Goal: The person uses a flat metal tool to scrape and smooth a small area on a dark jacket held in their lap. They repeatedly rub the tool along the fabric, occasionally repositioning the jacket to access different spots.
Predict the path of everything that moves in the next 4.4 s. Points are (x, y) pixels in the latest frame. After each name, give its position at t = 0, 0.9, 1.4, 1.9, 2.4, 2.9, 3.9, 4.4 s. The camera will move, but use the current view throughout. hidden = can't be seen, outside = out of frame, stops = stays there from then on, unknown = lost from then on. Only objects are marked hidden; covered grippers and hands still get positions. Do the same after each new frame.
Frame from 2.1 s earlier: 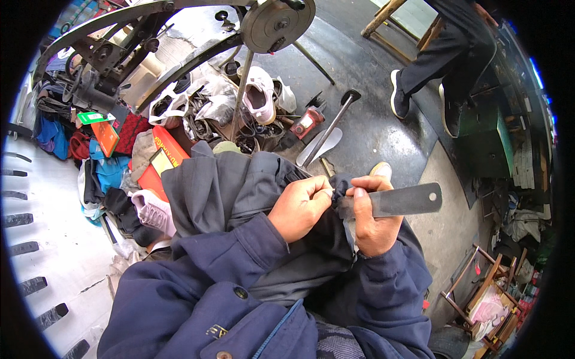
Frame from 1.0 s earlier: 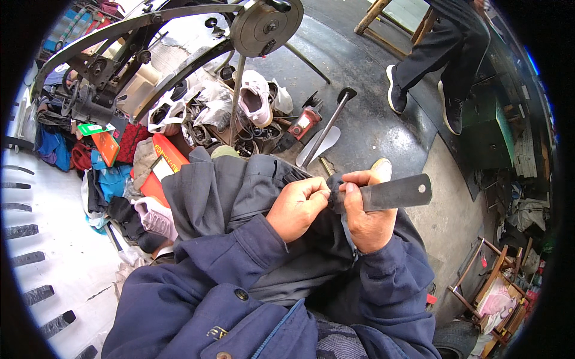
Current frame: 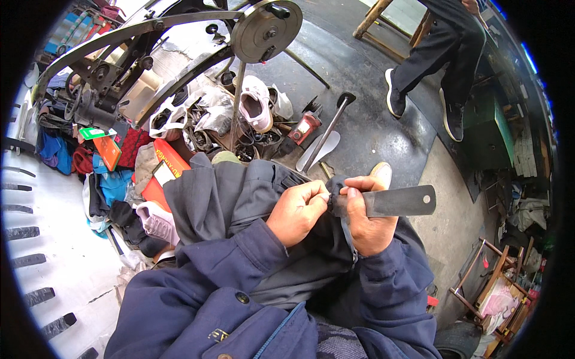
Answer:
flat metal blade tool: (385, 203) (384, 202) (380, 195) (390, 198) (385, 199) (382, 201) (385, 200) (376, 190)

